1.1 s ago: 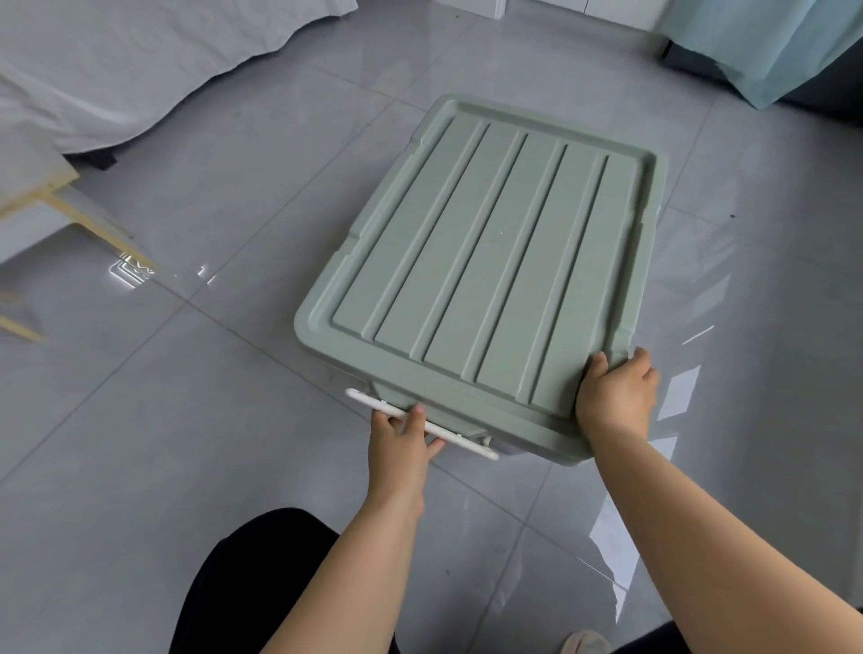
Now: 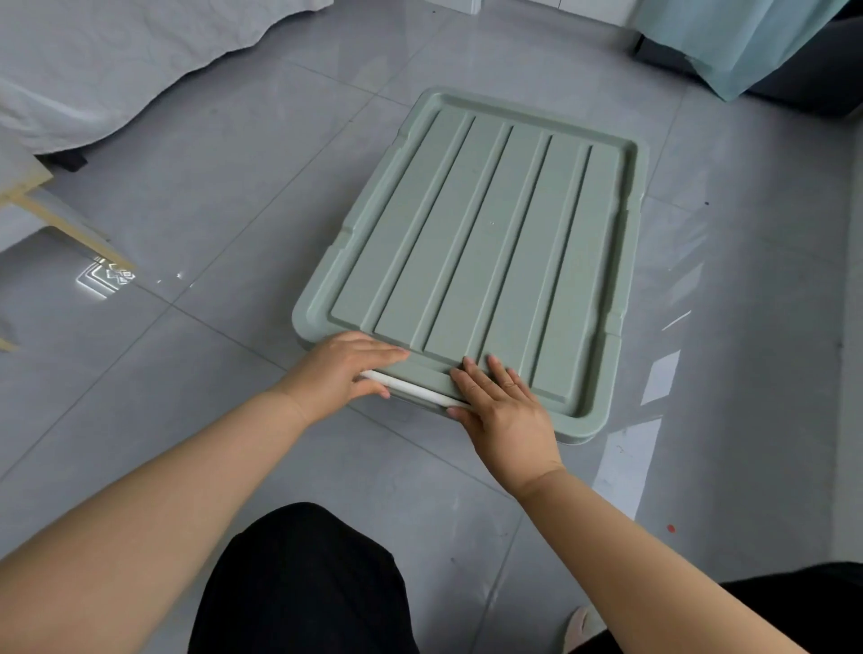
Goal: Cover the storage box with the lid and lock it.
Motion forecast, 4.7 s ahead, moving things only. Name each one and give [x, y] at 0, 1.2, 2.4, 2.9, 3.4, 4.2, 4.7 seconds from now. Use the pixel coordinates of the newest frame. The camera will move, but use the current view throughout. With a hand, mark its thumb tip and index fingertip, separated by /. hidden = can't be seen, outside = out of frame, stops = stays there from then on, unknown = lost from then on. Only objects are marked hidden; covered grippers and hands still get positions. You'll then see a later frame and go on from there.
storage box with green lid: [479, 256] [517, 222] [513, 190] [523, 181] [523, 201] [477, 223] [464, 252]
left hand: [388, 392]/[403, 352] [578, 89]/[553, 81] [538, 89]/[498, 128] [531, 122]/[517, 120] [523, 127]/[510, 115] [419, 154]/[413, 98] [435, 191]/[430, 135]
right hand: [450, 401]/[457, 382] [601, 110]/[603, 90] [563, 123]/[562, 155] [562, 123]/[551, 122] [552, 124]/[552, 121] [534, 185]/[566, 139] [441, 327]/[470, 327]

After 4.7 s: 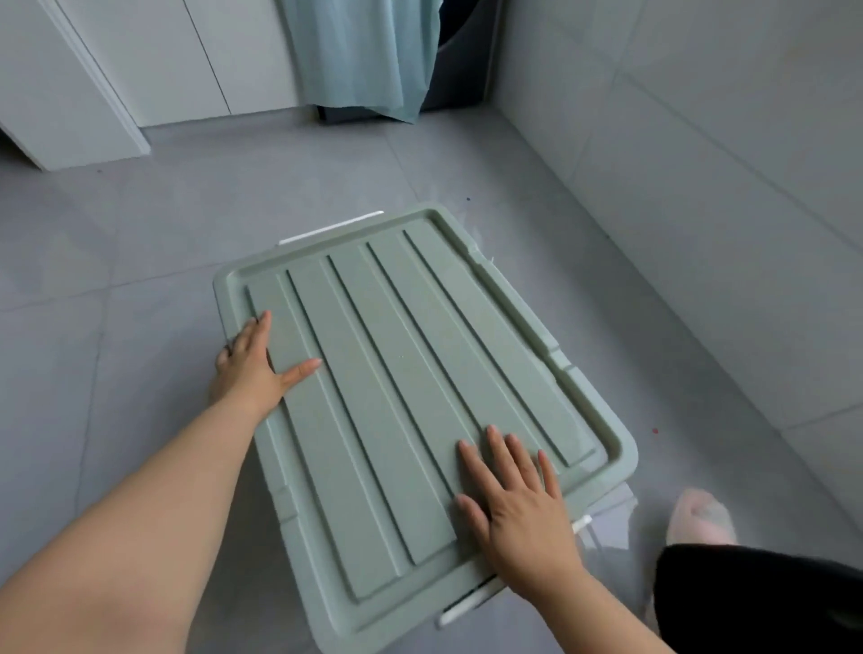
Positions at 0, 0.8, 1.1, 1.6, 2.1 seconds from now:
storage box with green lid: [411, 398] [417, 406] [427, 405] [536, 364] [691, 332]
left hand: [317, 358]/[259, 310] [291, 362]/[239, 356] [276, 384]/[241, 349] [400, 323]/[388, 289] [576, 311]/[544, 292]
right hand: [463, 484]/[469, 451] [474, 538]/[485, 526] [478, 543]/[485, 525] [597, 487]/[606, 479] [779, 450]/[784, 448]

